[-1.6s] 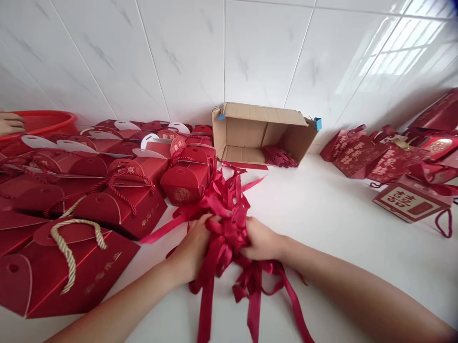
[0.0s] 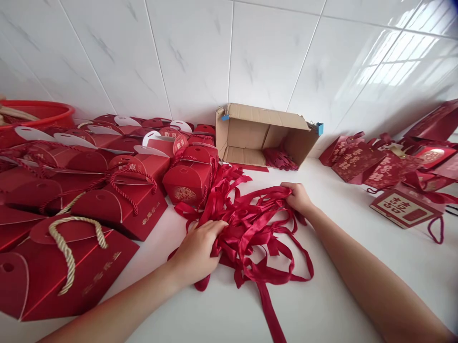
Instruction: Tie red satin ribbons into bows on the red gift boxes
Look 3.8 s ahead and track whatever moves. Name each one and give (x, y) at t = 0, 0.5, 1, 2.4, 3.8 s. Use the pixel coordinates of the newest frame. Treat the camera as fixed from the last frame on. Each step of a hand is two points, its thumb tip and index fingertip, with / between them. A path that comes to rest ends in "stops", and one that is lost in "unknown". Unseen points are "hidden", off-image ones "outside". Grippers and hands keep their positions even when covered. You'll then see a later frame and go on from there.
bunch of red satin ribbons: (247, 227) (246, 229) (230, 228) (241, 223) (229, 232)
left hand: (212, 248)/(230, 231) (207, 250)/(222, 231) (215, 242)/(225, 231) (208, 248)/(219, 238) (215, 250)/(223, 227)
right hand: (287, 195)/(283, 196) (344, 170)/(339, 172) (247, 230)/(233, 223) (256, 221)/(251, 212) (231, 259)/(219, 240)

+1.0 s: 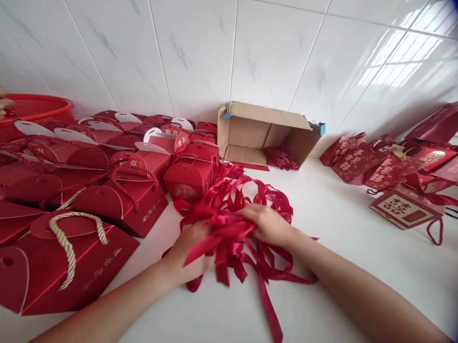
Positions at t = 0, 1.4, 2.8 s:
bunch of red satin ribbons: (230, 227) (241, 222) (229, 231)
left hand: (215, 240)/(225, 230) (208, 247)/(219, 237) (215, 248)/(223, 226)
right hand: (247, 230)/(233, 222) (256, 221)/(251, 211) (230, 258)/(218, 239)

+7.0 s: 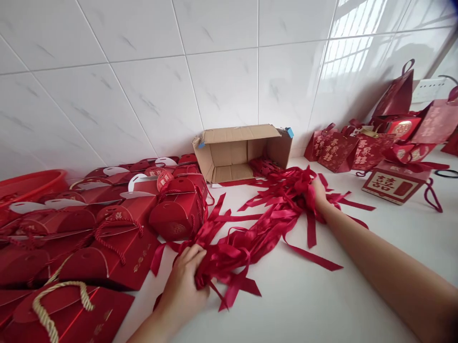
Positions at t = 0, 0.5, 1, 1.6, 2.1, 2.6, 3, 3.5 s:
bunch of red satin ribbons: (261, 227) (245, 221) (260, 213) (263, 203) (249, 211) (233, 207) (244, 207) (244, 235)
left hand: (210, 275)/(217, 261) (225, 287)/(232, 241) (244, 250)/(243, 227) (249, 220)/(241, 192) (247, 218)/(248, 209) (239, 200)/(251, 206) (249, 205)/(248, 209) unknown
right hand: (288, 184)/(289, 182) (246, 222)/(247, 218) (282, 194)/(275, 189) (300, 188)/(305, 183) (274, 228)/(265, 203) (249, 199)/(241, 210) (263, 205)/(265, 201) (246, 230)/(249, 226)

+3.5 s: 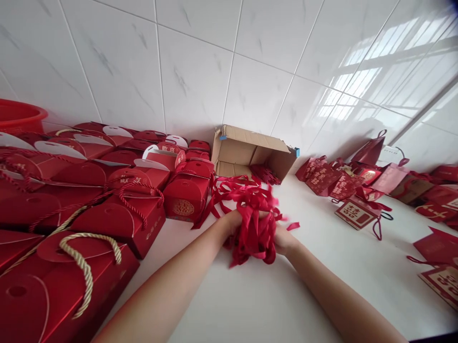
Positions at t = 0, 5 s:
right hand: (257, 221)/(259, 218) (258, 235)/(260, 238)

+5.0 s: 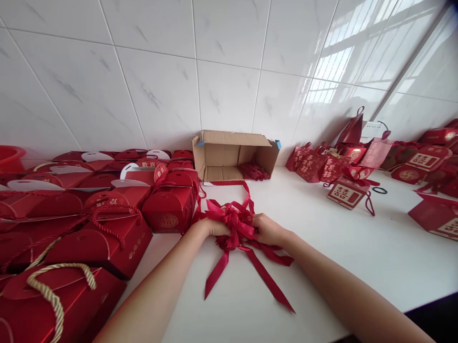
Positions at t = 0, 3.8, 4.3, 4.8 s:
bunch of red satin ribbons: (236, 225) (269, 231) (258, 221) (227, 197)
left hand: (237, 234)/(240, 223) (279, 235)/(279, 216) (270, 244)/(264, 222) (240, 201)/(235, 199)

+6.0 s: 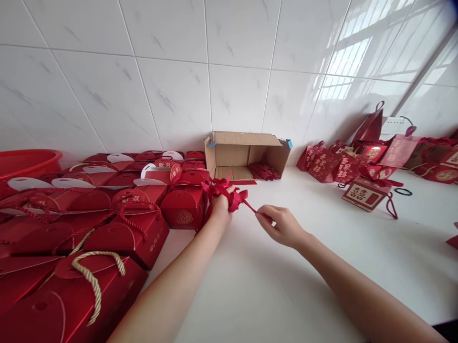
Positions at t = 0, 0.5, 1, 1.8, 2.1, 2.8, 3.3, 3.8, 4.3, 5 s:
bunch of red satin ribbons: (228, 196) (273, 227) (248, 204) (250, 208) (261, 219) (248, 186) (274, 208) (247, 184) (230, 168) (230, 168)
left hand: (238, 186)/(235, 189) (274, 199)/(283, 224) unknown
right hand: (259, 216)/(260, 224) (275, 197)/(276, 201) (265, 215)/(264, 221) (256, 218)/(255, 225) (264, 204)/(263, 208) (265, 200)/(246, 214) (281, 189)/(261, 195) unknown

